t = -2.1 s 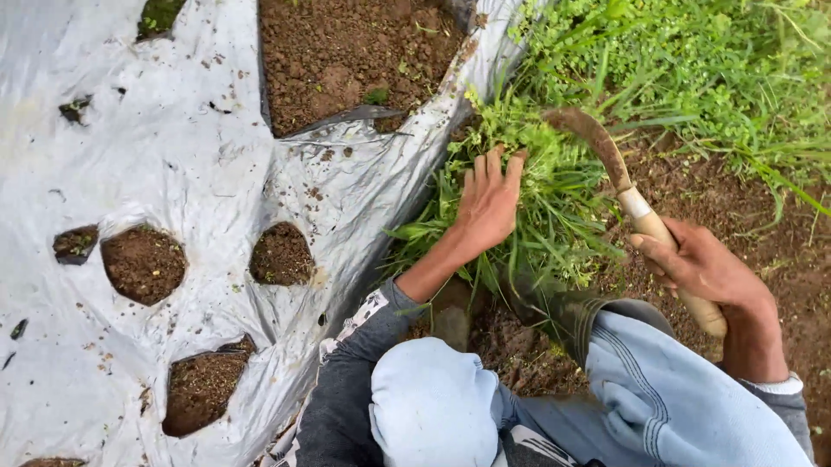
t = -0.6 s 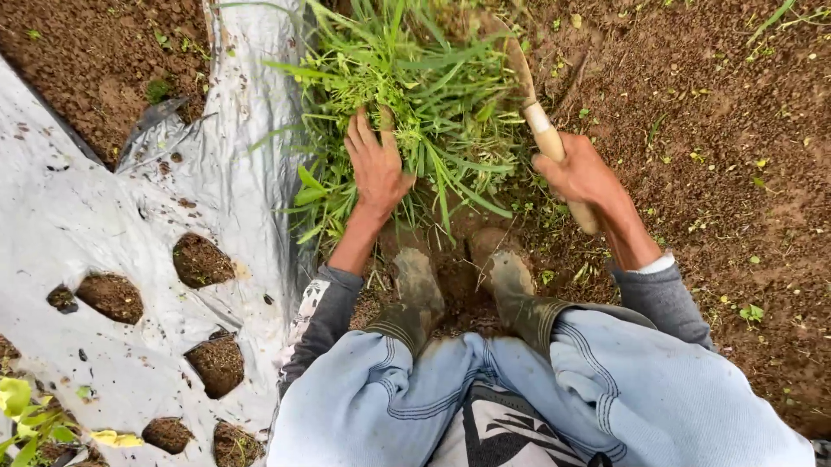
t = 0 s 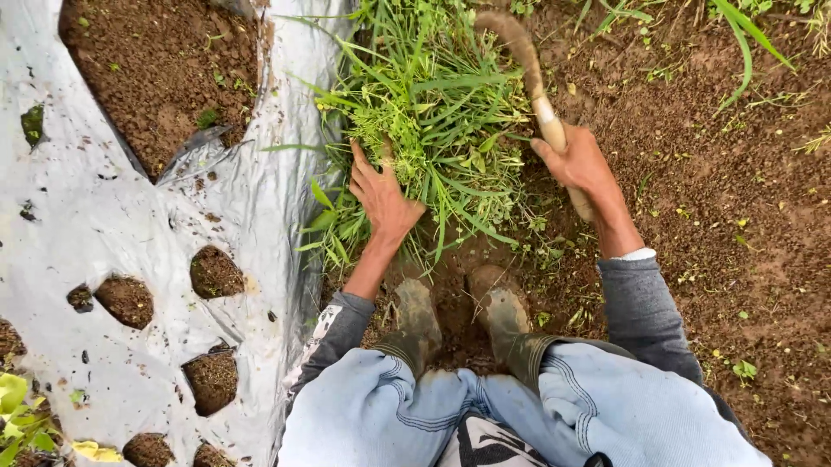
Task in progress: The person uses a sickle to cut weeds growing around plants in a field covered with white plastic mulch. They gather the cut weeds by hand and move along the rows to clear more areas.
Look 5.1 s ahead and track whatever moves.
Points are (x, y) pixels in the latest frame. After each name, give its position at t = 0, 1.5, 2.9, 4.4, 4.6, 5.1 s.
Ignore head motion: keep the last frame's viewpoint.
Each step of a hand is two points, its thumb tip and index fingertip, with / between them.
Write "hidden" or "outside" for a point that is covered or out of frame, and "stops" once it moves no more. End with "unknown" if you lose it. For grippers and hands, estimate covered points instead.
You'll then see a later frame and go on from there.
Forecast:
sickle with wooden handle: (541, 106) (537, 209) hidden outside outside outside
bundle of cut grass and weeds: (422, 130) (468, 146) outside outside outside outside
left hand: (406, 200)/(381, 138) (432, 205)/(392, 140) unknown
right hand: (536, 152)/(546, 147) (526, 263)/(536, 248) unknown

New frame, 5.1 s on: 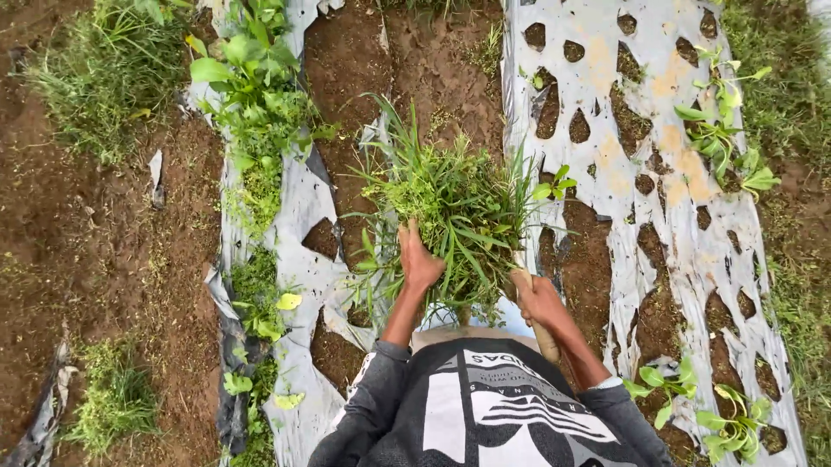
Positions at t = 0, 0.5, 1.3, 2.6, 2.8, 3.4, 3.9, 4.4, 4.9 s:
sickle with wooden handle: (518, 261) (507, 99) outside outside outside outside outside (446, 12) (404, 16)
bundle of cut grass and weeds: (448, 211) (438, 116) outside outside outside outside outside outside hidden
left hand: (435, 264)/(412, 217) (430, 108)/(410, 64) outside outside outside outside outside outside outside
right hand: (515, 274)/(520, 300) (506, 111)/(504, 136) outside outside outside outside outside outside/(428, 7) (412, 2)/outside

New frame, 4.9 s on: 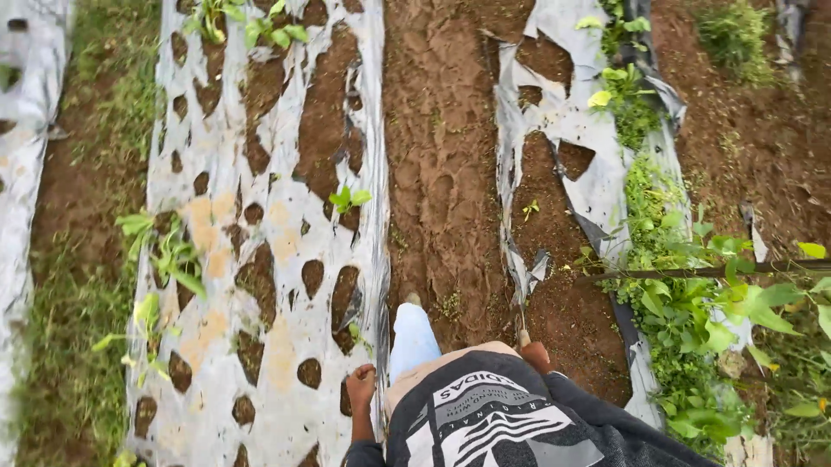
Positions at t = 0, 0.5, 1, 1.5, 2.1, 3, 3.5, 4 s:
sickle with wooden handle: (522, 330) (532, 269) (541, 150) (533, 46) outside outside outside outside
left hand: (371, 367)/(376, 361) (373, 223)/(376, 225) (402, 118)/(404, 120) (397, 9)/(398, 15) outside outside outside outside
right hand: (514, 345)/(524, 355) (518, 279)/(525, 293) (532, 150)/(530, 173) (522, 39)/(524, 70) outside outside outside outside

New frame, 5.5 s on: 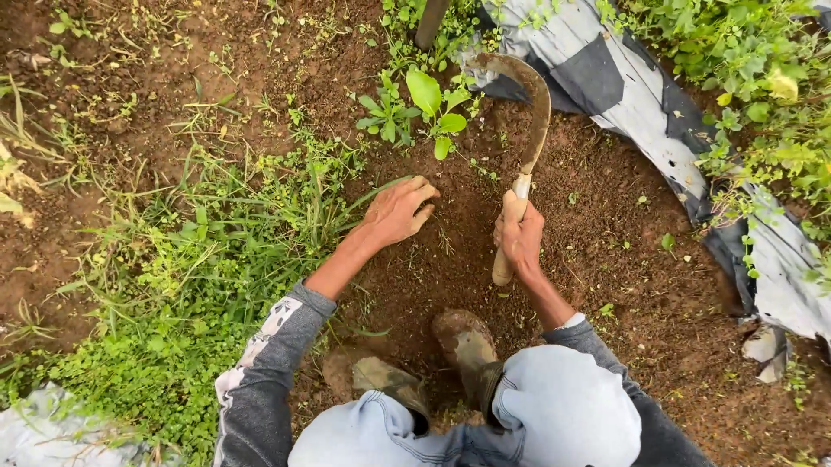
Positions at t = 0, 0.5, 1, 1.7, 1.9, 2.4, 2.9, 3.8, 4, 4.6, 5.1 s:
sickle with wooden handle: (525, 175) (524, 187) (504, 181) (504, 175) (492, 167) (494, 163) (481, 171) (487, 171) (462, 133) (491, 158) (501, 156)
left hand: (431, 208)/(434, 201) (434, 206)/(434, 195) (436, 206)/(440, 198) (437, 207)/(441, 199) (439, 207)/(443, 199) (436, 210)/(440, 200) (428, 214)/(432, 203) (428, 207)/(431, 196) (432, 206)/(433, 195) (430, 206)/(434, 195) (393, 100)/(399, 73)
right hand: (508, 200)/(500, 215) (509, 208)/(503, 220) (497, 205)/(492, 217) (491, 194)/(485, 210) (483, 191)/(478, 207) (477, 190)/(469, 208) (472, 189)/(464, 212) (470, 193)/(468, 207) (455, 164)/(456, 177) (473, 181)/(478, 195) (484, 183)/(485, 198)

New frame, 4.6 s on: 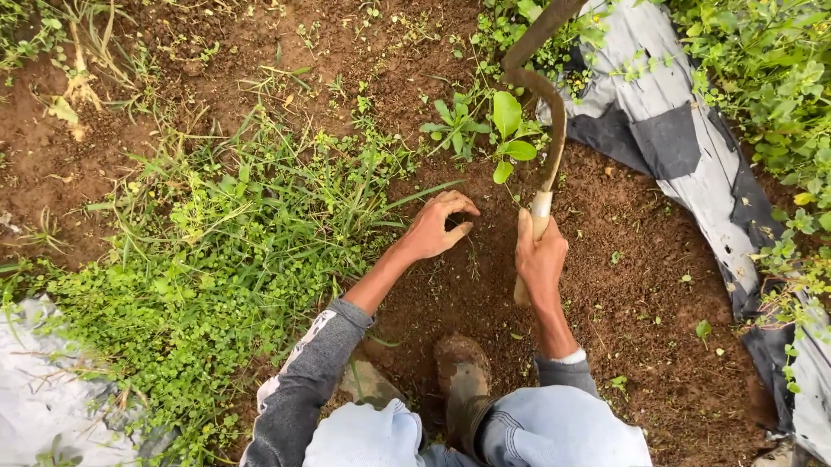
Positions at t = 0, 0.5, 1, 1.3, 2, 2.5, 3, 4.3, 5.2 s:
sickle with wooden handle: (544, 195) (554, 196) (555, 210) (557, 206) (564, 221) (528, 195) (523, 187) (528, 281) (478, 282)
small dark-leaved weed: (456, 126) (456, 126) (456, 126) (456, 126) (462, 120) (441, 137) (444, 138) (449, 175) (420, 191)
left hand: (469, 225)/(476, 216) (464, 114)/(479, 90) (464, 134)/(457, 120) (433, 174)/(430, 174) (472, 128)/(478, 131) (417, 178)/(434, 173) (419, 182)/(439, 172) (439, 169)/(451, 166) (411, 187)/(420, 178)
right hand: (521, 212)/(520, 228) (531, 218)/(526, 233) (530, 231)/(525, 243) (532, 227)/(528, 239) (541, 242)/(535, 259) (534, 218)/(516, 231) (530, 215)/(517, 232) (522, 303)/(521, 306) (484, 305)/(477, 310)

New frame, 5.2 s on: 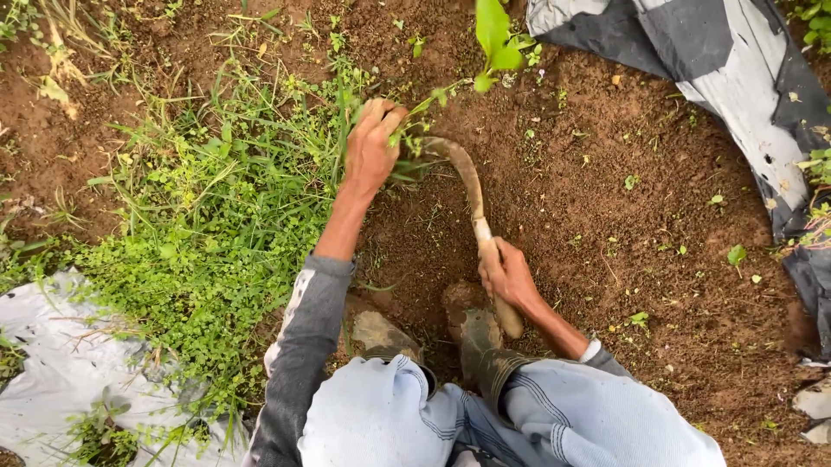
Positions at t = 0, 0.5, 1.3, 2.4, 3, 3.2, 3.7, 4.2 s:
sickle with wooden handle: (479, 223) (466, 142) (465, 145) (460, 199) (436, 178) (442, 164) (412, 143) (428, 176)
small dark-leaved weed: (408, 130) (399, 171) (405, 180) hidden hidden hidden hidden hidden
left hand: (399, 126)/(406, 115) (392, 169)/(396, 154) (397, 168)/(399, 155) (409, 209)/(409, 168) (366, 232)/(366, 213) (372, 237)/(372, 211) (365, 223)/(374, 197) (353, 232)/(370, 215)
right hand: (487, 247)/(480, 252) (456, 178)/(451, 181) (459, 182)/(453, 189) (463, 227)/(457, 233) (448, 208)/(444, 216) (442, 199)/(439, 207) (421, 174)/(419, 182) (434, 200)/(435, 213)

